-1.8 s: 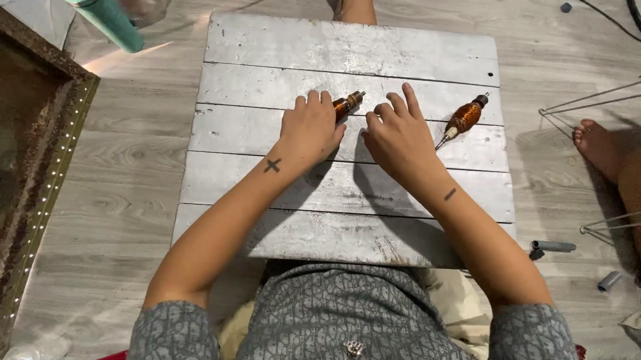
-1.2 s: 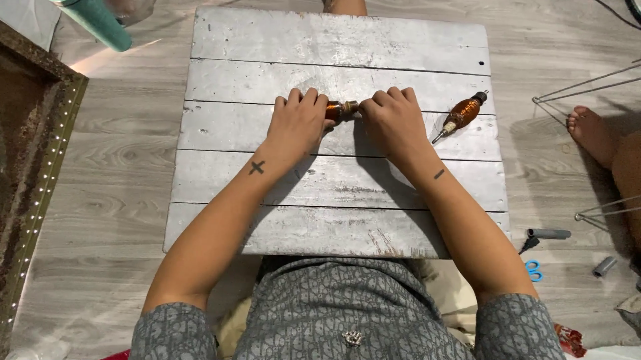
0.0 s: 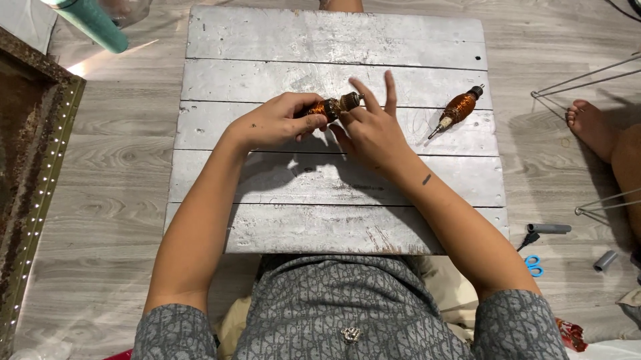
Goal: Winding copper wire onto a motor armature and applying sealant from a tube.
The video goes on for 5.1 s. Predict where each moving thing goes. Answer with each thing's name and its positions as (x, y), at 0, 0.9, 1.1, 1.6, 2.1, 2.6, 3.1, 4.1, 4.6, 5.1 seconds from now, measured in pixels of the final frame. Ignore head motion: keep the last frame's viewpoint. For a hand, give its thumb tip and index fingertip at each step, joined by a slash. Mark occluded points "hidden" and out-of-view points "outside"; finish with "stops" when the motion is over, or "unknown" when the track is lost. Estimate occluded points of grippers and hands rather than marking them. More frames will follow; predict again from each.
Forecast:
copper-wound motor armature: (314, 110) (308, 91) (315, 99) (346, 123) (331, 90) (352, 126) (331, 95) (343, 129) (332, 96) (345, 127)
left hand: (325, 116)/(326, 124) (312, 116)/(312, 93) (314, 119)/(318, 93) (324, 114)/(354, 93) (327, 102)/(336, 69) (339, 109)/(366, 88) (315, 93)/(331, 69) (327, 124)/(345, 105) (323, 106)/(333, 75) (330, 123)/(361, 84)
right hand: (336, 123)/(343, 120) (347, 131)/(330, 126) (344, 126)/(333, 124) (370, 99)/(364, 106) (348, 130)/(342, 132) (371, 96)/(367, 105) (344, 125)/(346, 132) (365, 113)/(363, 116) (345, 136)/(340, 137) (367, 96)/(364, 108)

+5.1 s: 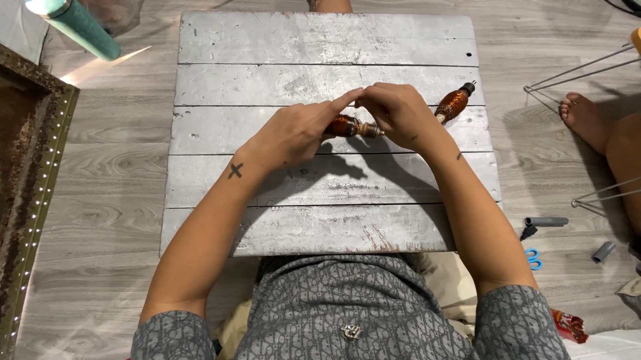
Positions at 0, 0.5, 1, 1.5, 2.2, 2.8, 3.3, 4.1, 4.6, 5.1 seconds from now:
copper-wound motor armature: (340, 126) (318, 90) (316, 87) (319, 87) (320, 85) (323, 93) (327, 108) (327, 88) (354, 129) (342, 127)
left hand: (325, 123)/(354, 83) (319, 103)/(326, 71) (320, 102)/(328, 67) (320, 104)/(330, 69) (322, 102)/(333, 68) (329, 112)/(337, 79) (312, 114)/(325, 77) (324, 103)/(323, 56) (354, 127)/(365, 85) (326, 123)/(348, 81)
right hand: (361, 95)/(359, 107) (366, 119)/(366, 114) (364, 285)/(319, 294) (354, 108)/(345, 115) (469, 175)/(459, 196) (355, 109)/(356, 79) (347, 121)/(345, 126) (340, 131)/(336, 132) (377, 118)/(373, 113) (364, 114)/(359, 118)

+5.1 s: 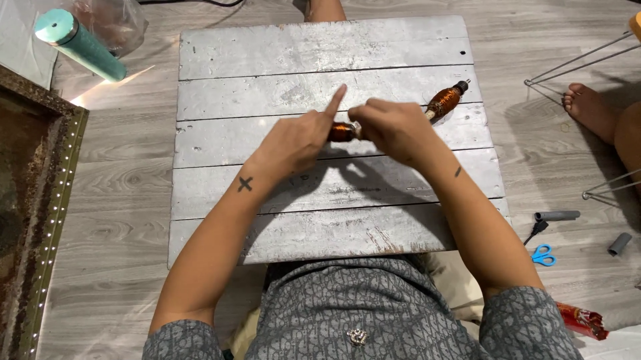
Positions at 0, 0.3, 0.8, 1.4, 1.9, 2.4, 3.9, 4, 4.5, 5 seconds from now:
copper-wound motor armature: (339, 132) (340, 127) (342, 126) (328, 108) (344, 128) (343, 129) (331, 110) (332, 116) (346, 131) (331, 120)
left hand: (323, 129)/(341, 86) (335, 126)/(337, 75) (326, 115)/(349, 86) (327, 111)/(324, 73) (340, 121)/(347, 98) (328, 123)/(331, 118) (322, 113)/(319, 111) (319, 116)/(319, 116) (340, 132)/(339, 126) (314, 122)/(320, 112)
right hand: (359, 118)/(354, 122) (361, 120)/(353, 121) (367, 114)/(362, 121) (343, 139)/(339, 141) (376, 132)/(350, 120) (367, 124)/(360, 128) (349, 151)/(340, 151) (347, 150)/(342, 153) (362, 125)/(355, 123) (351, 126)/(347, 129)

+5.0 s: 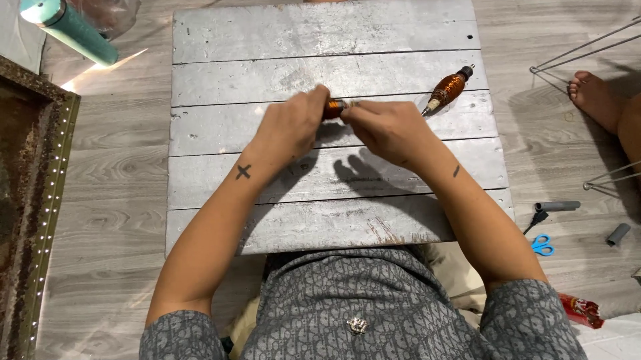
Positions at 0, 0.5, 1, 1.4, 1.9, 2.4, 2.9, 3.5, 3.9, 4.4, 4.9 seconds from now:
copper-wound motor armature: (330, 108) (336, 107) (348, 132) (333, 100) (344, 119) (344, 119) (331, 107) (349, 130) (328, 102) (351, 132) (335, 104)
left hand: (313, 111)/(319, 99) (329, 109)/(325, 96) (332, 122)/(339, 119) (323, 111)/(321, 94) (327, 113)/(335, 109) (334, 120)/(335, 104) (316, 109)/(319, 96) (333, 128)/(337, 113) (322, 107)/(316, 94) (331, 125)/(341, 118) (328, 107)/(325, 95)
right hand: (352, 115)/(348, 119) (353, 133)/(348, 134) (367, 108)/(371, 115) (350, 132)/(346, 135) (362, 115)/(363, 118) (374, 122)/(356, 119) (343, 126)/(343, 136) (367, 105)/(358, 113) (340, 138)/(343, 144) (365, 105)/(365, 115) (349, 131)/(349, 138)

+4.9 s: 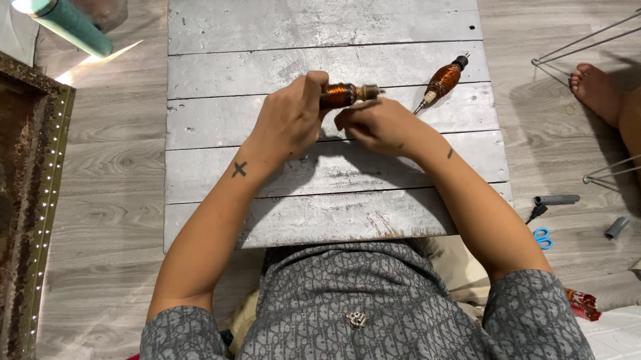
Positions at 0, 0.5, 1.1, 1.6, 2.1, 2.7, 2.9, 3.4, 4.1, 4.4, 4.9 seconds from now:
copper-wound motor armature: (335, 96) (338, 109) (351, 121) (353, 123) (343, 105) (324, 89) (331, 99) (350, 125) (331, 92) (345, 119) (331, 91)
left hand: (327, 98)/(324, 87) (323, 106)/(332, 95) (326, 116)/(341, 107) (342, 114)/(345, 103) (333, 104)/(331, 90) (307, 103)/(309, 76) (313, 108)/(317, 85) (332, 116)/(341, 104) (314, 107)/(316, 77) (332, 116)/(340, 104) (324, 106)/(320, 75)
right hand: (349, 124)/(349, 131) (356, 117)/(355, 124) (366, 95)/(368, 104) (369, 99)/(360, 96) (364, 112)/(353, 113) (339, 129)/(333, 128) (343, 120)/(338, 118) (371, 93)/(364, 95) (345, 130)/(342, 128) (361, 99)/(357, 108) (353, 120)/(346, 119)

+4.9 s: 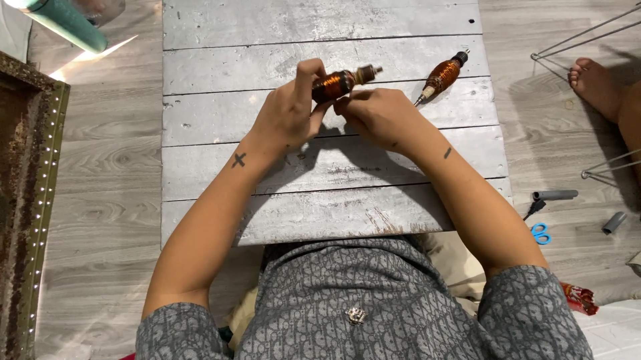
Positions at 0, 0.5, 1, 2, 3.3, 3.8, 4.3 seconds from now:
copper-wound motor armature: (330, 87) (320, 77) (325, 91) (352, 127) (332, 104) (345, 120) (344, 113)
left hand: (322, 102)/(318, 70) (326, 98)/(305, 59) (324, 111)/(314, 72) (326, 122)/(349, 103) (314, 114)/(329, 93) (319, 116)/(339, 95) (337, 119)/(359, 89)
right hand: (351, 116)/(344, 115) (347, 117)/(342, 114) (346, 116)/(343, 113) (363, 90)/(355, 99) (355, 102)/(349, 108) (354, 104)/(357, 105) (369, 100)/(358, 96)

